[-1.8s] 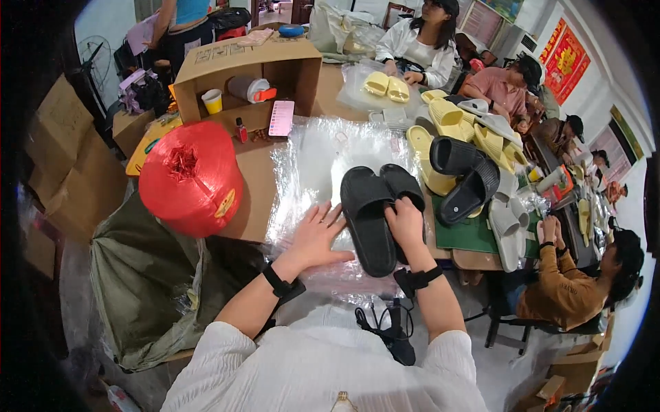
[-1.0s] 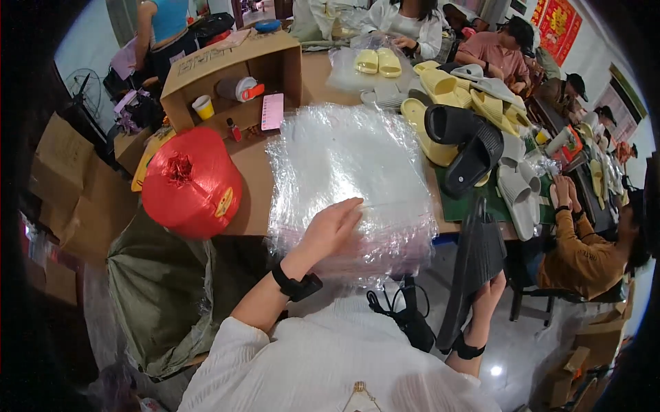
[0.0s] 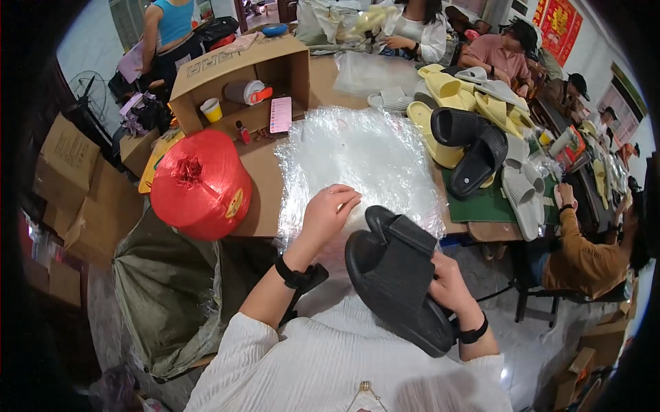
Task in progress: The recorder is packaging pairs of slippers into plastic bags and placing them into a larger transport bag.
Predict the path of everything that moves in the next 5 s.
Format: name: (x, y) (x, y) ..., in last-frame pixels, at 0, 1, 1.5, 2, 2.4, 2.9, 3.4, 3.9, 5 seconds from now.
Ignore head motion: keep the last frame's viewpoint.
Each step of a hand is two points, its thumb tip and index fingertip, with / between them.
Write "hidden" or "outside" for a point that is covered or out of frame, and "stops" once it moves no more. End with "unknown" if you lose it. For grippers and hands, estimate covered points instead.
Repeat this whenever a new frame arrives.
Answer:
pair of black slippers: (397, 276) (369, 189) (371, 195) (362, 197) (389, 195) (371, 168) (168, 275) (196, 296) (196, 296)
pair of black slippers: (470, 146) (470, 146) (470, 146) (470, 146) (470, 146) (470, 146) (470, 146) (470, 146) (486, 104)
clear plastic bag: (361, 191) (362, 191) (368, 197) (361, 199) (390, 201) (375, 170) (169, 271) (196, 296) (196, 296)
left hand: (356, 202)/(358, 198) (368, 249)/(374, 244) (323, 212)/(303, 200) (345, 239)/(312, 212) (345, 245)/(339, 221) (358, 257)/(357, 226) (156, 250)/(165, 231) (332, 230)/(331, 210) (369, 238)/(365, 207)
right hand: (420, 273)/(421, 263) (378, 191)/(387, 177) (442, 219)/(441, 222) (395, 227)/(413, 208) (425, 233)/(439, 224) (403, 255)/(409, 224) (441, 223)/(440, 221) (478, 203)/(482, 203) (466, 92)/(478, 95)

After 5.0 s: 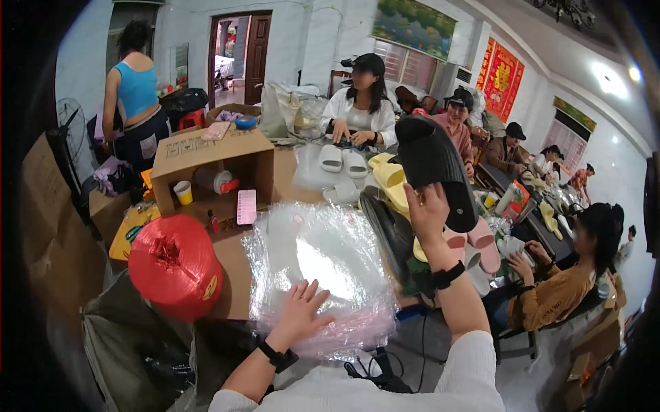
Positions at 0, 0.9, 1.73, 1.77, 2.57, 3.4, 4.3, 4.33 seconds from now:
pair of black slippers: (423, 196) (344, 248) (341, 252) (340, 252) (354, 241) (334, 279) (438, 308) (436, 308)
right hand: (407, 188)/(417, 188) (347, 248)/(365, 233) (344, 240)/(346, 241) (344, 241)/(347, 242) (362, 238)/(371, 239) (335, 275)/(348, 277) (444, 314)/(444, 308) (444, 316)/(444, 314)

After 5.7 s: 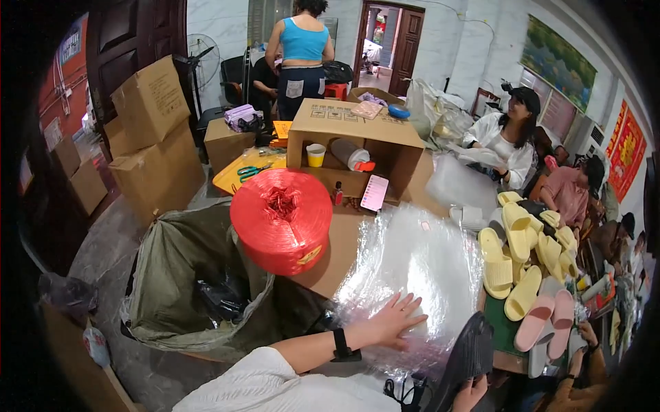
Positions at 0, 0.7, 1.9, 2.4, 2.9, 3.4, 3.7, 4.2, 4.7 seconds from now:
pair of black slippers: (464, 366) (467, 368) (443, 367) (431, 359) (435, 286) (428, 296) stops
clear plastic bag: (415, 288) (417, 295) (422, 297) (426, 301) (435, 299) (439, 313) (430, 309) stops
left hand: (405, 348)/(427, 314) (406, 341)/(426, 318) (410, 320)/(416, 310) (427, 325)/(438, 315) (412, 353)/(433, 345) (392, 298)/(376, 283) (398, 306)/(378, 287) stops
right hand: (472, 374)/(474, 370) (477, 377)/(484, 369) (452, 377)/(462, 383) (434, 357)/(443, 362) (439, 294)/(445, 296) (468, 374)/(471, 367) (529, 345)/(533, 341) outside (508, 321)/(513, 307)

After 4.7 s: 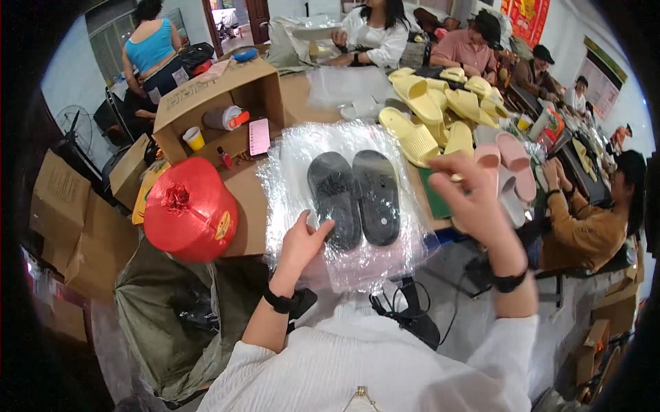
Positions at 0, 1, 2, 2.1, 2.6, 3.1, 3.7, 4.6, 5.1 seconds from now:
pair of black slippers: (354, 199) (363, 181) (161, 313) (176, 318) hidden hidden hidden hidden hidden
pair of pink slippers: (505, 167) (505, 167) (505, 167) (505, 167) (506, 169) (506, 160) (393, 141) (309, 195) (318, 180)
clear plastic bag: (356, 208) (362, 189) (161, 313) (176, 318) hidden hidden hidden hidden hidden
left hand: (331, 223)/(306, 213) (349, 228)/(354, 210) (209, 237)/(198, 230) (239, 229)/(224, 215) (348, 236)/(341, 203) (346, 242)/(336, 212) (349, 239)/(339, 210) (350, 238)/(338, 206) (351, 235)/(345, 208)
right hand: (433, 181)/(432, 164) (399, 206)/(401, 192) (422, 199)/(419, 196) (430, 200)/(428, 198) (480, 191)/(491, 187) (498, 171)/(497, 175) (437, 167)/(432, 161) (323, 218)/(337, 201) (333, 174)/(338, 173)

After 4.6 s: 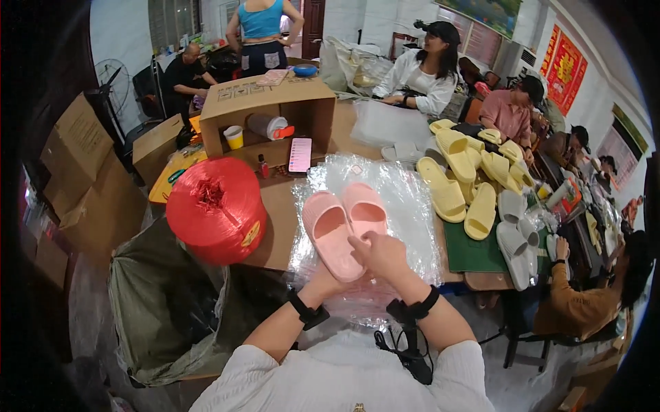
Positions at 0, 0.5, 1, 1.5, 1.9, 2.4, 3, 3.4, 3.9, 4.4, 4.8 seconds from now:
pair of pink slippers: (344, 227) (357, 215) (404, 235) (398, 231) (435, 254) (464, 295) (413, 297) (388, 239) stops
clear plastic bag: (369, 232) (369, 232) (369, 232) (369, 232) (369, 232) (367, 237) (369, 235) (377, 240) (378, 245) (377, 240) (382, 240)
left hand: (372, 275)/(368, 243) (372, 272)/(372, 245) (374, 276)/(369, 246) (372, 276)/(368, 245) (372, 275)/(362, 239) (364, 263)/(367, 251) (381, 271)/(392, 255) (394, 293)/(411, 279) (325, 258)/(327, 237) (366, 257)/(352, 249) (378, 271)/(373, 254)
right hand: (351, 251)/(366, 238) (370, 211)/(373, 211) (408, 230)/(415, 231) (399, 225)/(408, 230) (442, 257)/(444, 257) (467, 301)/(466, 290) (411, 296)/(418, 297) (392, 248)/(396, 251) (415, 302)/(415, 297) (400, 285)/(411, 270) (419, 279)/(430, 263)

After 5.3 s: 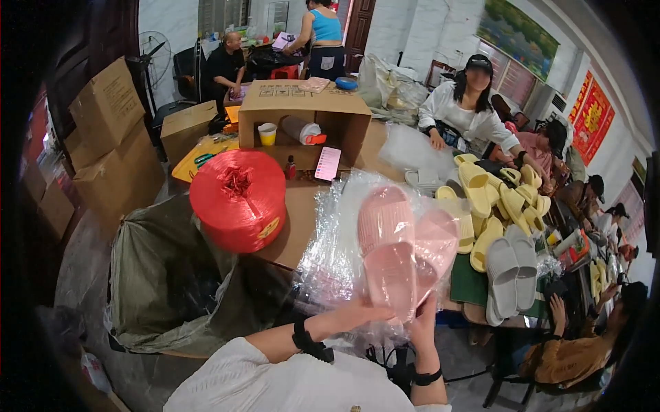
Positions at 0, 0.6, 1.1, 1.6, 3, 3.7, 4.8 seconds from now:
pair of pink slippers: (406, 250) (186, 238) (191, 286) stops
pair of light grey slippers: (511, 272) (511, 272) (511, 272) (509, 270) (394, 250) (403, 253) (481, 332)
clear plastic bag: (404, 255) (200, 233) (191, 286) stops
left hand: (390, 313)/(394, 292) (219, 241)/(209, 229) (350, 268)/(351, 249) (372, 292)/(377, 264) (376, 296)/(375, 267) (375, 295)/(375, 267) (373, 304)/(386, 280)
right hand: (404, 301)/(421, 285) (438, 299)/(441, 287) (468, 306)/(471, 301) (508, 273)/(521, 273) (398, 255)/(405, 247) (409, 253)/(414, 255) (483, 335)/(486, 326)

